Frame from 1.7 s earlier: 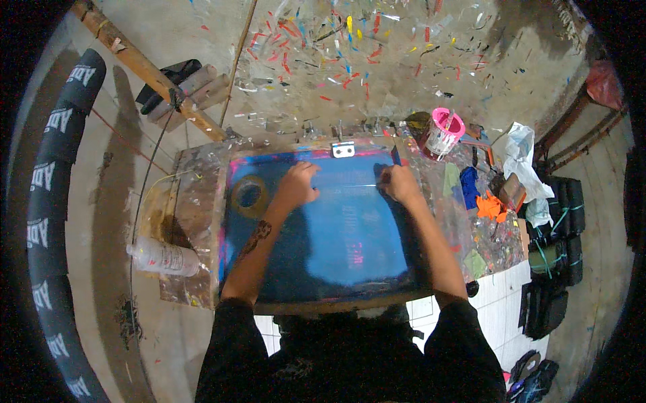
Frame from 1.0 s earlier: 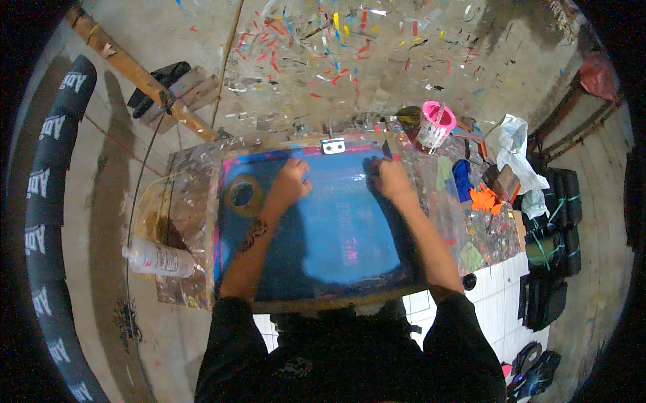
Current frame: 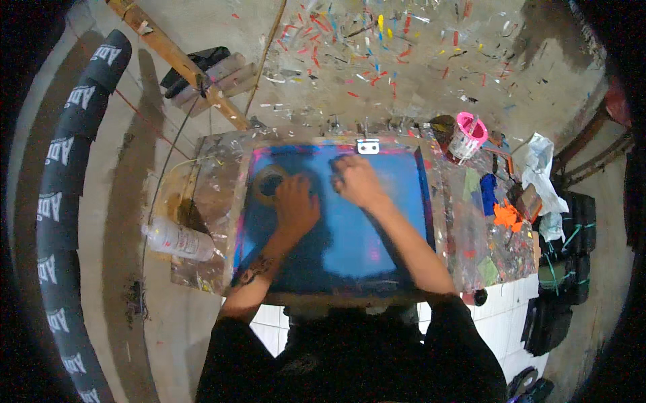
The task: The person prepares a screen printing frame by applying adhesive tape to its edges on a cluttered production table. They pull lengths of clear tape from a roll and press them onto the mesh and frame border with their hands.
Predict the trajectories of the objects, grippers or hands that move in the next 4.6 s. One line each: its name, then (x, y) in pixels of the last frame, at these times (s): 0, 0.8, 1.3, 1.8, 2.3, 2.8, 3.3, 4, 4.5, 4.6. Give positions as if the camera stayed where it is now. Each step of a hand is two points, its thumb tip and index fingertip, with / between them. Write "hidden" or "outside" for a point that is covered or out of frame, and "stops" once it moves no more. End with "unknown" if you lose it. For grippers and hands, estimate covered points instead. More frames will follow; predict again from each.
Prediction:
roll of clear packing tape: (272, 185) (278, 240) (221, 326) (268, 232) (277, 176) stops
strip of clear tape: hidden (364, 246) (434, 381) (414, 272) (371, 193) (378, 187) (370, 176) (369, 174) stops
left hand: (317, 195)/(303, 179) (304, 249)/(293, 236) (252, 347)/(244, 338) (278, 253)/(277, 243) (323, 184)/(306, 162) (347, 201)/(348, 196) (337, 175)/(335, 172) (335, 175)/(330, 167) stops
right hand: (339, 181)/(337, 165) (426, 250)/(424, 249) (526, 344)/(538, 335) (449, 257)/(449, 254) (413, 205)/(402, 195) (406, 172)/(402, 169) (407, 175)/(403, 170) (406, 176)/(402, 175) (400, 174)/(401, 175) (400, 175)/(401, 174)

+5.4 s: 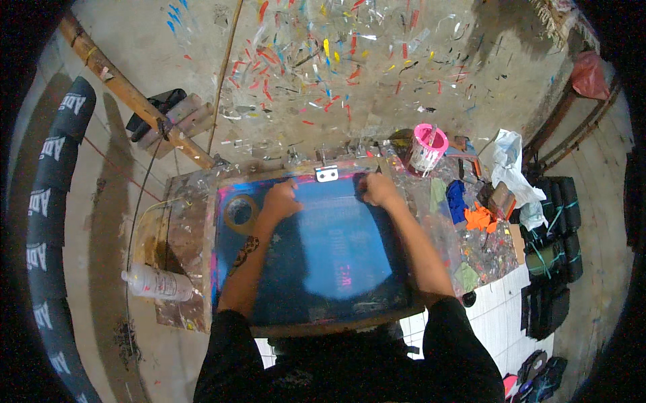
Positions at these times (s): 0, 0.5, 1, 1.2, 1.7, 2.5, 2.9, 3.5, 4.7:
left hand: (300, 206)/(294, 190) (301, 203)/(304, 187) (305, 202)/(301, 196) (308, 200)/(304, 197) (305, 203)/(300, 202) (305, 204)/(302, 204) (305, 206)/(302, 206) (307, 206)/(302, 205) (300, 198)/(300, 201)
right hand: (369, 196)/(364, 189) (357, 197)/(355, 190) (353, 197)/(354, 191) (356, 195)/(356, 192) (358, 201)/(355, 197) (361, 205)/(357, 201) (362, 204)/(358, 200) (362, 203)/(358, 199) (366, 192)/(364, 194)

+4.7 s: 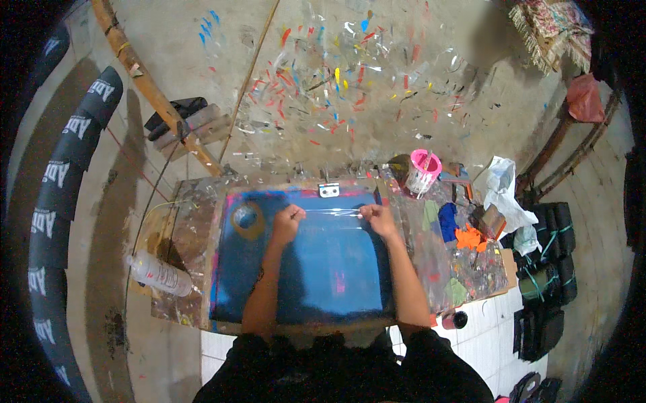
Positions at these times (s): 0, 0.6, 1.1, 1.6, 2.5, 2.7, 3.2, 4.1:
left hand: (301, 211)/(301, 214) (298, 212)/(294, 206) (297, 215)/(300, 214) (305, 226)/(301, 216) (302, 225)/(294, 220) (302, 226)/(294, 219) (308, 229)/(302, 217) (311, 225)/(302, 217)
right hand: (363, 210)/(361, 212) (364, 210)/(358, 209) (364, 216)/(355, 210) (356, 223)/(355, 216) (354, 224)/(364, 219) (355, 223)/(366, 218) (346, 230)/(357, 215) (345, 225)/(353, 210)

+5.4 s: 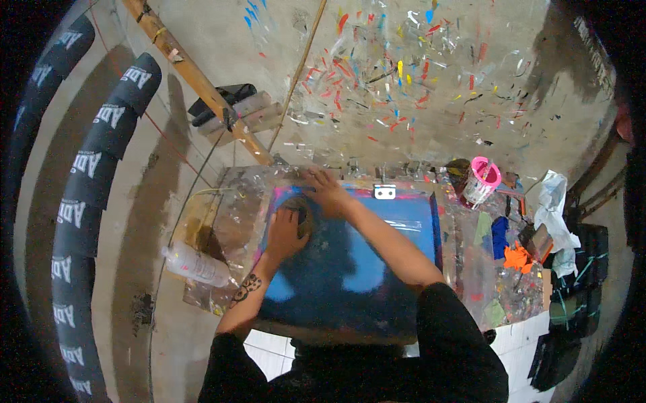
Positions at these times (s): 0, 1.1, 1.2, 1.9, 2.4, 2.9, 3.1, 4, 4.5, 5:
roll of clear packing tape: (294, 215) (265, 329) (253, 351) (296, 213) (301, 217) stops
strip of clear tape: hidden (417, 400) outside (413, 275) (401, 240) (387, 215) (386, 209) (385, 225) (389, 222) (383, 228)
left hand: (308, 230)/(298, 216) (286, 360)/(296, 346) (287, 358)/(295, 347) (318, 220)/(317, 211) (378, 254)/(379, 241) (358, 214)/(358, 213) (357, 208)/(355, 207) (354, 217)/(351, 218) (362, 218)/(358, 218) (353, 223)/(350, 223)
right hand: (320, 205)/(307, 189) (530, 349)/(536, 349) (527, 367)/(535, 365) (440, 278)/(434, 271) (408, 216)/(405, 209) (420, 211)/(417, 211) (416, 207)/(416, 207) (413, 225)/(413, 226) (412, 208)/(415, 208) (416, 224)/(417, 224)

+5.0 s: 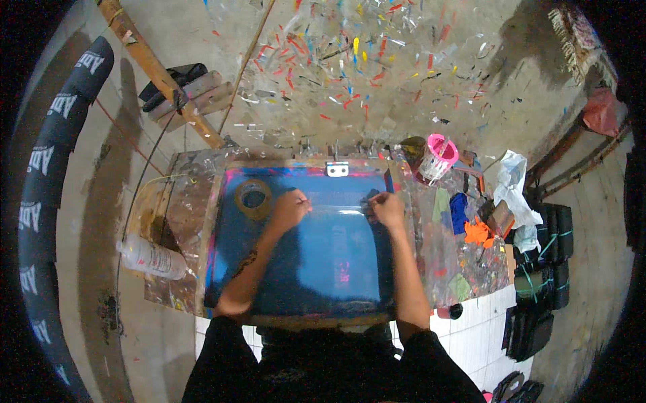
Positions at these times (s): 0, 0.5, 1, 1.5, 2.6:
strip of clear tape: (338, 206) (335, 205) (336, 201) (327, 197) hidden
left hand: (307, 202)/(304, 202) (308, 206)/(302, 204) (320, 204)/(318, 186) (311, 205)/(308, 201) (328, 278)/(322, 244)
right hand: (372, 200)/(373, 200) (373, 204)/(372, 202) (353, 202)/(357, 192) (345, 206)/(348, 204) (331, 276)/(343, 247)

